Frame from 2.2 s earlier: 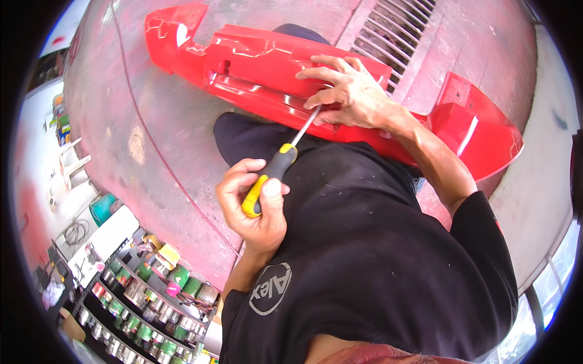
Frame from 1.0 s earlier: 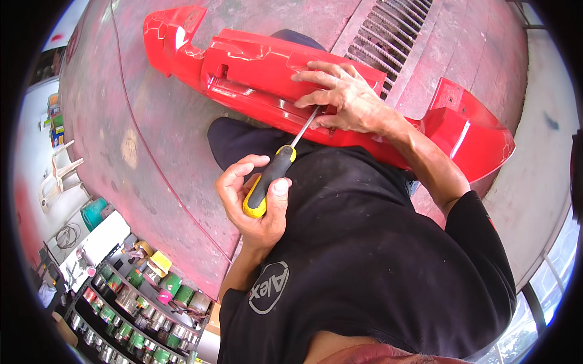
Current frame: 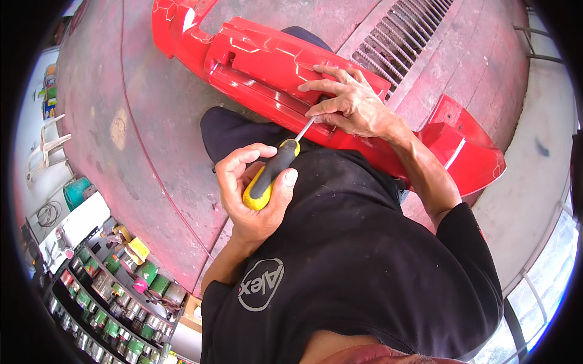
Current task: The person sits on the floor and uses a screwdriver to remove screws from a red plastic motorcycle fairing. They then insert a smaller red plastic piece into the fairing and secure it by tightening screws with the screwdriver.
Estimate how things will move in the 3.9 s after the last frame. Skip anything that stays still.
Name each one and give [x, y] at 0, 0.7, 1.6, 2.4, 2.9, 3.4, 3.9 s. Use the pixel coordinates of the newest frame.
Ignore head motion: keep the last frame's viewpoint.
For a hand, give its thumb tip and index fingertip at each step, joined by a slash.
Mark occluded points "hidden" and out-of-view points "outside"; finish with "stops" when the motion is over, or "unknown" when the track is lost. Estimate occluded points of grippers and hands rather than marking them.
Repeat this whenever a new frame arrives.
large red plastic fairing: [305, 89] [305, 86] [302, 86] [296, 87] [324, 106] [338, 102] [339, 102]
yellow and black screwdriver: [279, 164] [282, 158] [286, 165] [310, 176] [235, 187] [247, 175] [248, 166]
left hand: [290, 174]/[252, 150] [290, 170]/[253, 146] [300, 176]/[266, 155] [321, 192]/[296, 180] [245, 195]/[214, 198] [256, 182]/[226, 183] [258, 174]/[228, 175]
right hand: [323, 123]/[313, 111] [321, 120]/[310, 107] [326, 120]/[305, 91] [316, 72]/[334, 54] [369, 95]/[374, 73] [378, 97]/[385, 78] [380, 98]/[387, 78]

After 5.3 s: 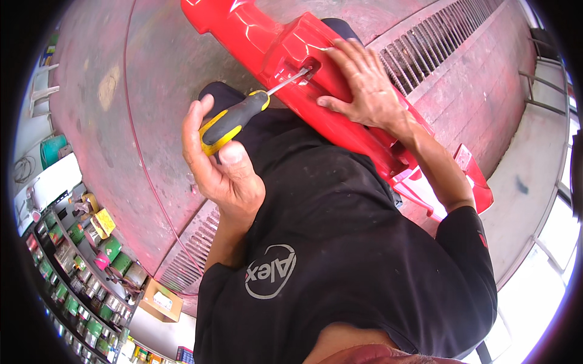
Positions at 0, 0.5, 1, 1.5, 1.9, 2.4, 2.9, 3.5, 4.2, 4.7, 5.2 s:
large red plastic fairing: [351, 107] [344, 103] [343, 95] [340, 94] [338, 92] [341, 92] [339, 88] [338, 91] [341, 96] [342, 100] [346, 97]
yellow and black screwdriver: [246, 111] [269, 119] [262, 111] [271, 106] [266, 102] [271, 99] [246, 90] [270, 56] [255, 52] [265, 51] [250, 54]
left hand: [219, 138]/[196, 105] [257, 157]/[243, 113] [249, 134]/[231, 112] [245, 125]/[225, 112] [248, 103]/[220, 100] [247, 109]/[220, 95] [230, 103]/[214, 86] [271, 81]/[241, 31] [238, 62]/[218, 34] [243, 71]/[229, 32] [234, 58]/[207, 31]
right hand: [321, 100]/[334, 48] [309, 83]/[287, 70] [303, 80]/[287, 65] [294, 77]/[285, 60] [291, 76]/[278, 61] [288, 80]/[282, 65] [345, 30]/[357, 7] [334, 28]/[341, 12] [333, 28]/[334, 16] stops

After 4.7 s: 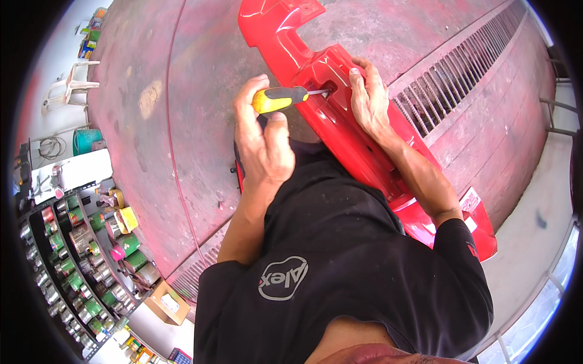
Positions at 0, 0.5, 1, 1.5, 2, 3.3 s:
large red plastic fairing: [360, 138] [363, 135] [369, 125] [371, 127] [375, 134] [395, 28]
yellow and black screwdriver: [289, 96] [277, 98] [269, 105] [265, 105] [246, 141] [217, 255]
small narrow red plastic piece: [240, 178] [240, 178] [240, 178] [240, 178] [240, 178] [216, 201]
left hand: [271, 112]/[261, 79] [264, 100]/[244, 76] [273, 93]/[243, 70] [264, 100]/[236, 89] [230, 141]/[220, 127] [220, 209]/[216, 211]
right hand: [353, 72]/[354, 61] [356, 71]/[357, 61] [355, 73]/[368, 54] [352, 90]/[385, 80] [359, 94]/[384, 84] [446, 98]/[408, 128]

